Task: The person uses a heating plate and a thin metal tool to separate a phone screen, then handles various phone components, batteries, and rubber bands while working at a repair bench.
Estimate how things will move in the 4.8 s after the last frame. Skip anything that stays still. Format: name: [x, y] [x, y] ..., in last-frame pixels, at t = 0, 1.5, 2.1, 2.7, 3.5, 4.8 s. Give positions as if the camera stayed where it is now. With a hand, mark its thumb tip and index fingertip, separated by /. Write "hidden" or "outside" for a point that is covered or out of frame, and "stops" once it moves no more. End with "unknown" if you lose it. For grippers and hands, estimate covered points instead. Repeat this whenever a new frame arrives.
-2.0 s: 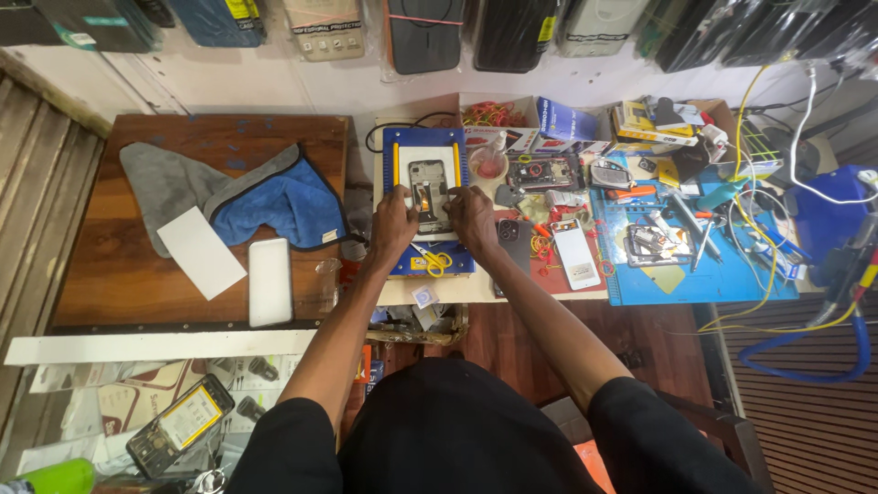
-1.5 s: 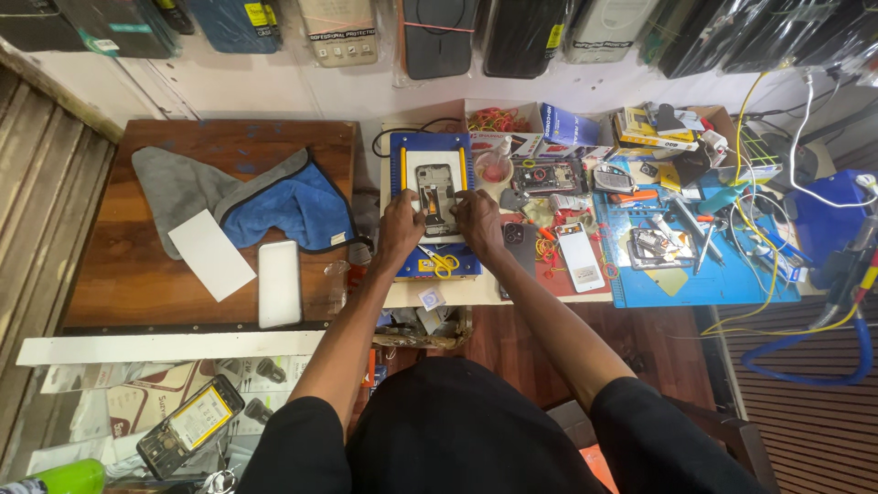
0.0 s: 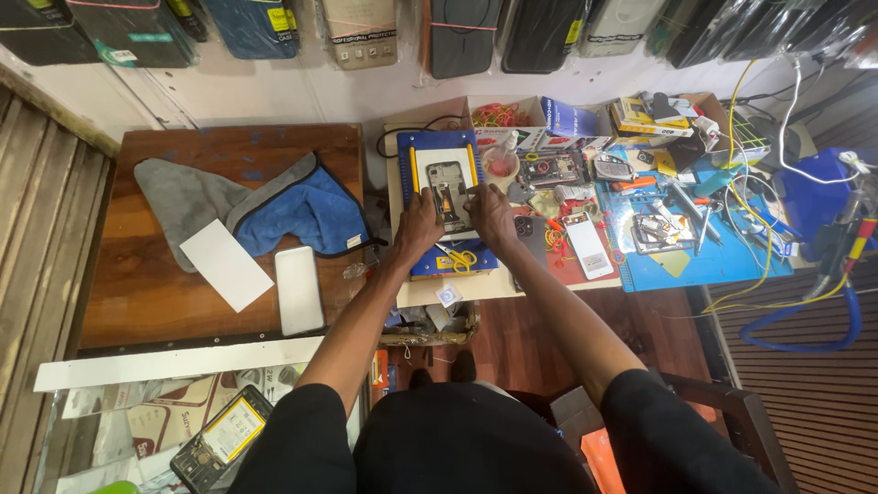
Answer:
yellow-handled scissors: [457, 257] [462, 254] [489, 243] [505, 242] [525, 241] hidden
left hand: [441, 216]/[429, 195] [440, 205]/[430, 189] [441, 201]/[430, 191] [451, 224]/[433, 195] [450, 235]/[432, 198] [432, 195]/[436, 167]
right hand: [470, 201]/[474, 192] [459, 263]/[462, 245] [488, 260]/[491, 232] [510, 246]/[507, 228] [484, 275]/[492, 232] [455, 201]/[453, 167]

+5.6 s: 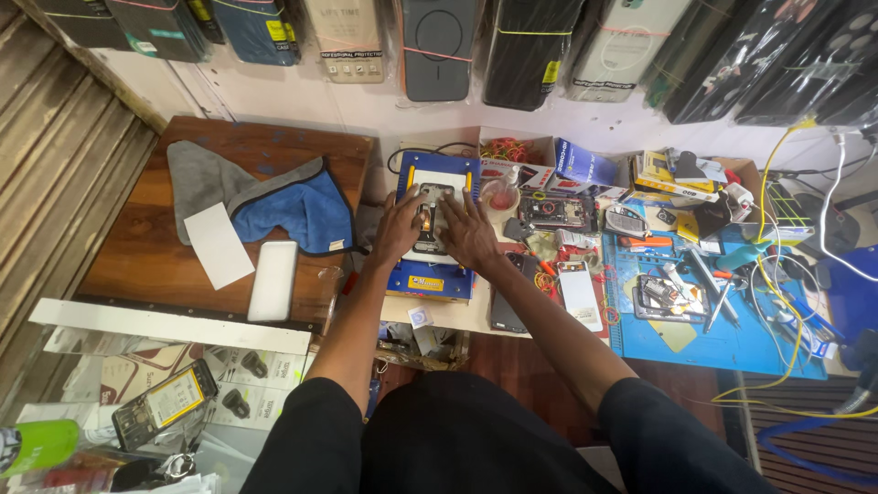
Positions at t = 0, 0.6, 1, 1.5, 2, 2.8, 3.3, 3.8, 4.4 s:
left hand: [423, 215]/[426, 191] [424, 217]/[423, 184] [466, 256]/[484, 240] [433, 338]/[457, 323] [432, 234]/[459, 235] [426, 219]/[430, 194] [423, 220]/[427, 193] [422, 213]/[426, 192] [423, 212]/[421, 187]
right hand: [438, 231]/[443, 199] [440, 207]/[433, 192] [449, 211]/[437, 197] [445, 207]/[438, 192] [448, 201]/[448, 191] [440, 212]/[454, 212] [439, 211]/[453, 209] [439, 212]/[454, 210] [446, 217]/[451, 210]

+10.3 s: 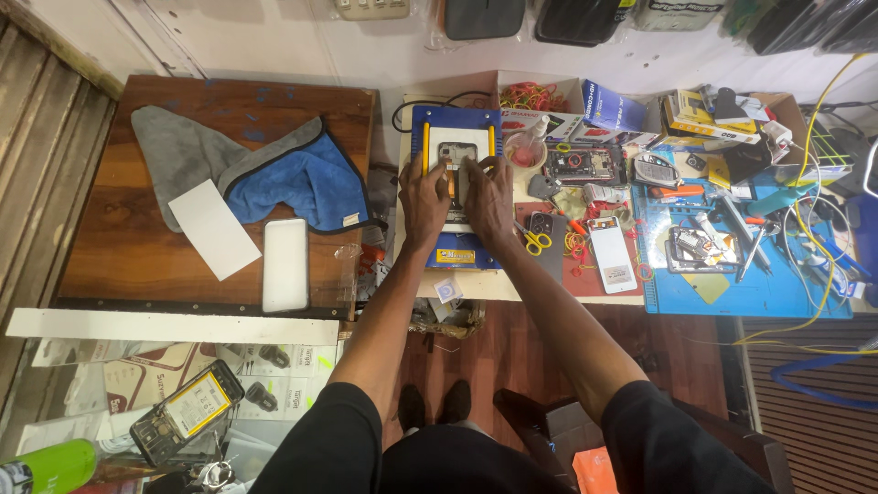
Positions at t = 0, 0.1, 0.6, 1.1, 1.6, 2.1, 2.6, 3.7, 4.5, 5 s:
thin metal tool: [750, 255] [750, 255] [750, 255] [750, 255] [750, 255] [750, 255] [750, 255] [750, 255] [752, 252] [740, 203]
left hand: [439, 183]/[445, 163] [439, 184]/[445, 164] [441, 178]/[445, 157] [440, 178]/[443, 153] [432, 181]/[437, 148] [430, 176]/[434, 150] [437, 175]/[442, 153] [651, 258]/[649, 251] [730, 225]/[727, 221] [711, 194]/[701, 193]
right hand: [476, 181]/[469, 159] [476, 181]/[469, 159] [469, 178]/[466, 159] [470, 180]/[464, 156] [454, 200]/[462, 168] [431, 234]/[450, 186] [440, 228]/[448, 183] [652, 275]/[654, 274] [744, 233]/[750, 234] [710, 210]/[715, 195]

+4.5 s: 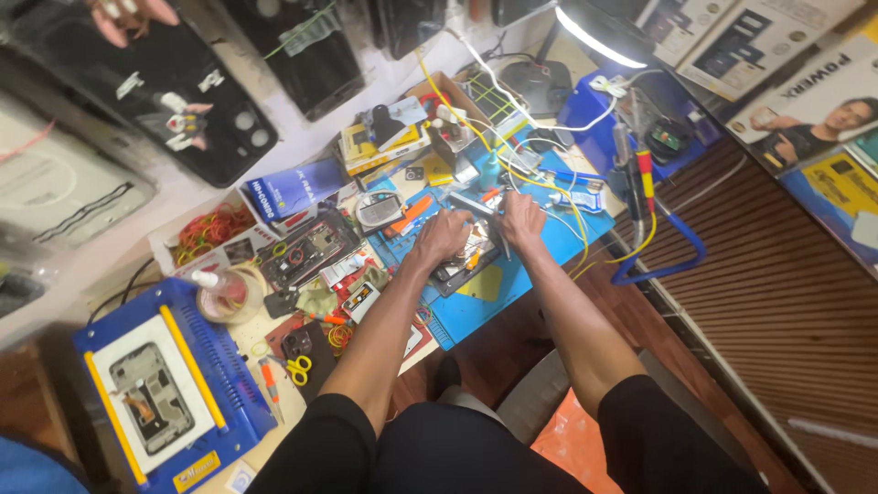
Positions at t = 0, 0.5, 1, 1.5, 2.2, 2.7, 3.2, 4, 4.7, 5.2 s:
thin metal tool: [502, 236] [434, 233] [244, 338] [225, 325] [208, 339] [201, 343] [202, 340] [207, 338] stops
left hand: [471, 226]/[471, 219] [423, 227]/[421, 224] [166, 343]/[167, 338] [188, 354]/[169, 331] stops
right hand: [498, 212]/[505, 207] [435, 235]/[432, 218] [264, 314]/[252, 309] [218, 315]/[223, 308] [201, 328]/[205, 320] [202, 333]/[201, 325] [198, 331]/[200, 324] [202, 330]/[206, 325] stops

